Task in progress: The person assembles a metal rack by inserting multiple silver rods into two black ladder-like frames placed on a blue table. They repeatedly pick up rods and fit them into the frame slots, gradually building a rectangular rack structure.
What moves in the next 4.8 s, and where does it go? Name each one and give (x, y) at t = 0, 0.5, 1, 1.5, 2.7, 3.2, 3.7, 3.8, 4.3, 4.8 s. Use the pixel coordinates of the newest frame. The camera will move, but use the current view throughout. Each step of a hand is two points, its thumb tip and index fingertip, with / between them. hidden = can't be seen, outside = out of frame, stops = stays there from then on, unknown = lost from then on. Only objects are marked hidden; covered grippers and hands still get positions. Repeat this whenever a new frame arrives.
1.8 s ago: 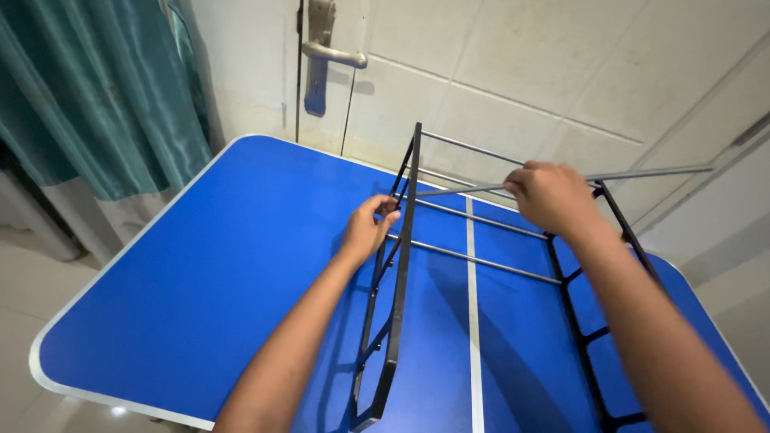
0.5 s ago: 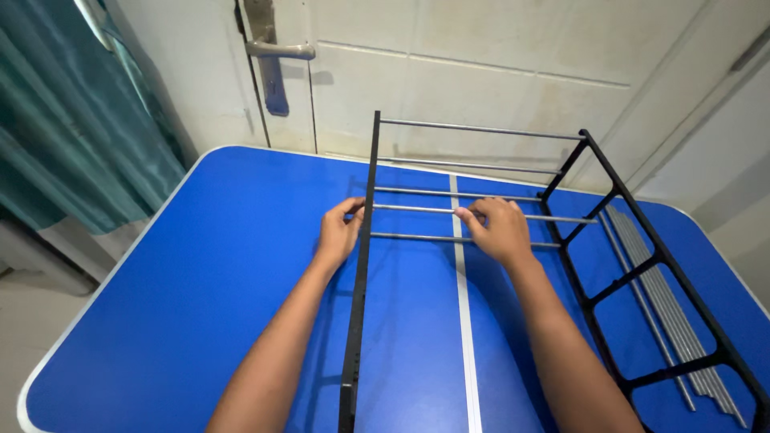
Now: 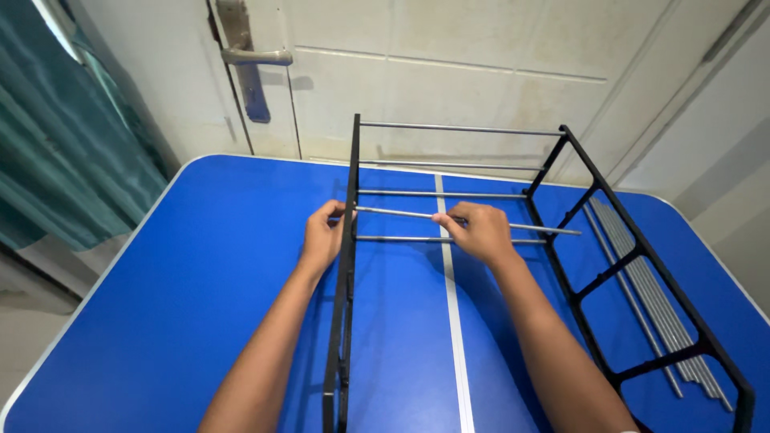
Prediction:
silver metal rod: hidden hidden hidden hidden hidden hidden hidden (633, 307) (652, 216) (579, 169)
black ladder-like side frame: (346, 271) (346, 268) (342, 265) (344, 264) (369, 291) stops
black ladder-like side frame: (608, 274) (608, 274) (599, 280) (601, 277) (613, 293) (613, 293) (612, 299) (607, 296) (628, 291) (628, 291)
left hand: (353, 212)/(352, 211) (354, 206)/(355, 207) (352, 207)/(352, 208) (350, 206)/(351, 208) (317, 158)/(318, 152) (543, 111)/(557, 82) (568, 224)/(583, 220) (565, 230)/(578, 226) (554, 191)/(568, 178) (454, 167)/(447, 164)
right hand: (433, 216)/(448, 219) (488, 212)/(490, 209) (554, 225)/(569, 219) (559, 224)/(564, 216) (525, 168)/(557, 151) (722, 9)/(718, 6) (612, 294)/(620, 293) (610, 296)/(618, 296) (664, 230)/(667, 223) (568, 178)/(565, 158)

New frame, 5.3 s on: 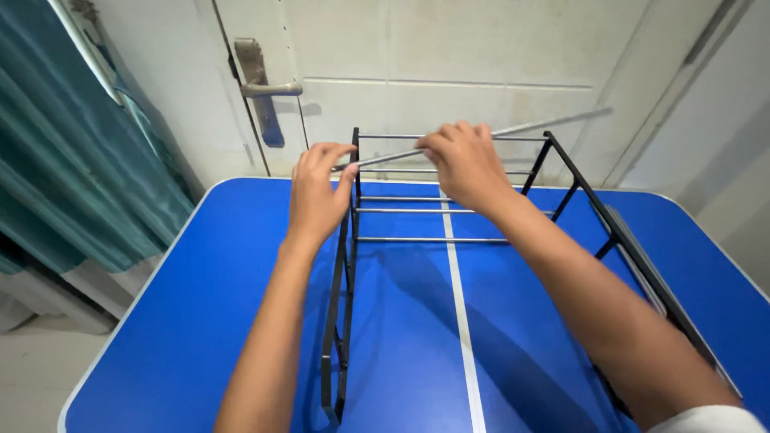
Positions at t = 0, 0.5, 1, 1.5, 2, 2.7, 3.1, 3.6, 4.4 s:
silver metal rod: (463, 141) (474, 169) (464, 172) (465, 176) (466, 178) (466, 177) (475, 175) (475, 176) (457, 172)
black ladder-like side frame: (605, 249) (605, 249) (605, 249) (605, 249) (605, 249) (596, 264) (597, 267) (595, 266) (587, 258)
left hand: (354, 169)/(350, 151) (353, 189)/(348, 166) (352, 188)/(350, 165) (352, 190)/(350, 165) (351, 192)/(349, 168) (373, 174)/(375, 152) (376, 177)/(377, 169) (383, 174)/(385, 167) (337, 174)/(348, 166)
right hand: (428, 151)/(420, 147) (442, 172)/(437, 171) (437, 174)/(432, 169) (430, 177)/(429, 172) (444, 173)/(447, 171) (577, 188)/(581, 183) (591, 184)/(587, 184) (591, 186)/(588, 186) (614, 176)/(576, 173)

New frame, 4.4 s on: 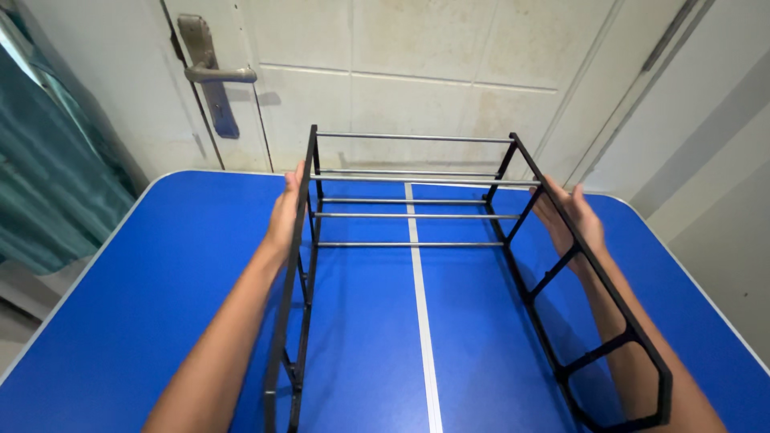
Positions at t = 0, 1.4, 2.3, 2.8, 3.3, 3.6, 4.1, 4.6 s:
silver metal rod: hidden (578, 275) (649, 199) (510, 283) (436, 270) (426, 280) (425, 289) (414, 295)
black ladder-like side frame: (300, 267) (296, 263) (308, 280) (317, 275) (317, 272) (312, 272) (309, 269) (303, 268)
left hand: (294, 179)/(307, 170) (303, 227)/(315, 219) (269, 230)/(277, 218) (314, 298)/(313, 286) (310, 294)/(309, 286) (306, 295)/(306, 288) (309, 296)/(310, 288) (318, 298)/(311, 279)
right hand: (579, 184)/(542, 178) (564, 255)/(570, 251) (648, 223)/(649, 214) (524, 300)/(500, 282) (422, 276)/(410, 273) (420, 283)/(413, 280) (418, 291)/(411, 287) (448, 291)/(444, 264)

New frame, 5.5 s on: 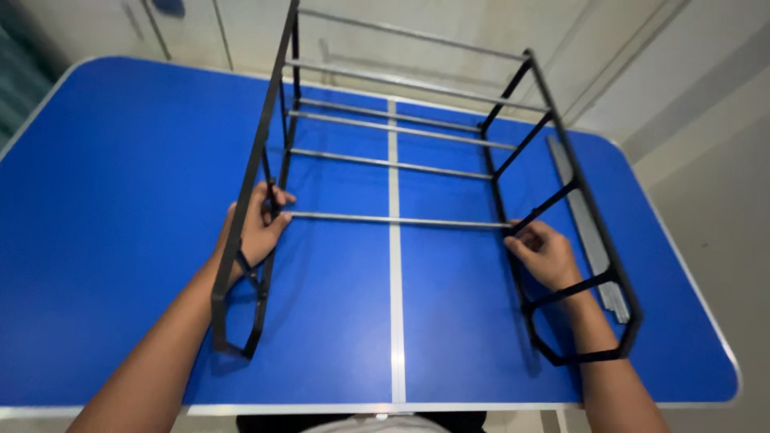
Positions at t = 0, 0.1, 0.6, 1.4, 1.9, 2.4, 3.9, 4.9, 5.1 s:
silver metal rod: hidden hidden hidden hidden hidden hidden (563, 229) (486, 210) (450, 190)
black ladder-like side frame: (267, 174) (266, 180) (267, 180) (265, 179) (266, 181) (261, 173) (274, 173) (307, 188) (301, 185)
left hand: (288, 216)/(278, 201) (287, 216)/(278, 203) (289, 215)/(283, 207) (289, 216)/(285, 206) (290, 217)/(284, 201) (281, 207)/(268, 203) (263, 189)/(268, 180) (297, 192)/(292, 175) (293, 192)/(290, 175)
right hand: (508, 241)/(513, 226) (509, 237)/(513, 224) (514, 231)/(516, 222) (521, 227)/(522, 219) (520, 229)/(520, 219) (515, 227)/(522, 223) (556, 226)/(567, 219) (519, 222)/(516, 210) (469, 195)/(469, 187)

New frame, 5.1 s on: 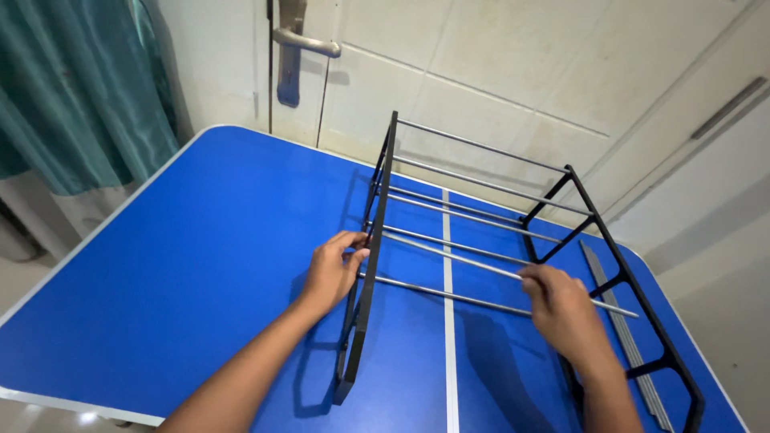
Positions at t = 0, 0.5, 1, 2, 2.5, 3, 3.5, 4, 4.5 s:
silver metal rod: (505, 273) (483, 268) (481, 275) (490, 272) (469, 270) (474, 271) stops
black ladder-like side frame: (372, 247) (356, 244) (356, 241) (351, 237) (345, 229) stops
left hand: (366, 251)/(366, 236) (357, 246)/(361, 235) (361, 243)/(365, 231) (363, 244)/(362, 241) (358, 242)/(357, 240) (357, 244)/(357, 240) (359, 243)/(357, 242) (361, 244)/(358, 240) (359, 236)/(356, 229)
right hand: (523, 280)/(522, 273) (487, 273)/(500, 284) (483, 276)/(499, 292) (508, 277)/(516, 273) (761, 328)/(738, 326) (568, 310)/(573, 301) (580, 309)/(574, 306) (568, 313)/(571, 319) (587, 312)/(580, 305)

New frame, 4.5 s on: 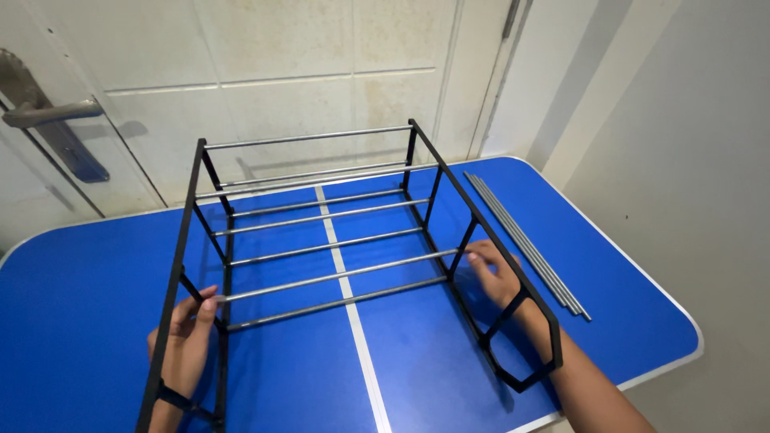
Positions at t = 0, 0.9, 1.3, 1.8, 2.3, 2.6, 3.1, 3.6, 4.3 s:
silver metal rod: (340, 274) (323, 296) stops
silver metal rod: hidden (496, 258) (517, 246) (487, 209) (365, 246) (361, 238) (361, 246) (354, 253) (340, 257)
black ladder-like side frame: (195, 292) (194, 299) (200, 309) (177, 333) (173, 341) (180, 337) (174, 337) (176, 335) (176, 326)
black ladder-like side frame: (464, 243) (461, 254) (461, 254) (461, 254) (461, 254) (461, 254) (461, 254) (461, 254) (463, 261)
left hand: (213, 299)/(212, 291) (180, 305)/(197, 293) (181, 304)/(189, 288) (158, 329)/(153, 278) (163, 337)/(164, 283) (171, 334)/(170, 283) (165, 332)/(166, 284) (169, 332)/(171, 284) (159, 337)/(148, 281)
right hand: (469, 253)/(464, 249) (493, 257)/(496, 245) (517, 237)/(520, 232) (496, 213)/(496, 206) (404, 239)/(400, 230) (400, 232)/(393, 222) (400, 249)/(396, 236) (394, 253)/(391, 247) (482, 246)/(487, 213)

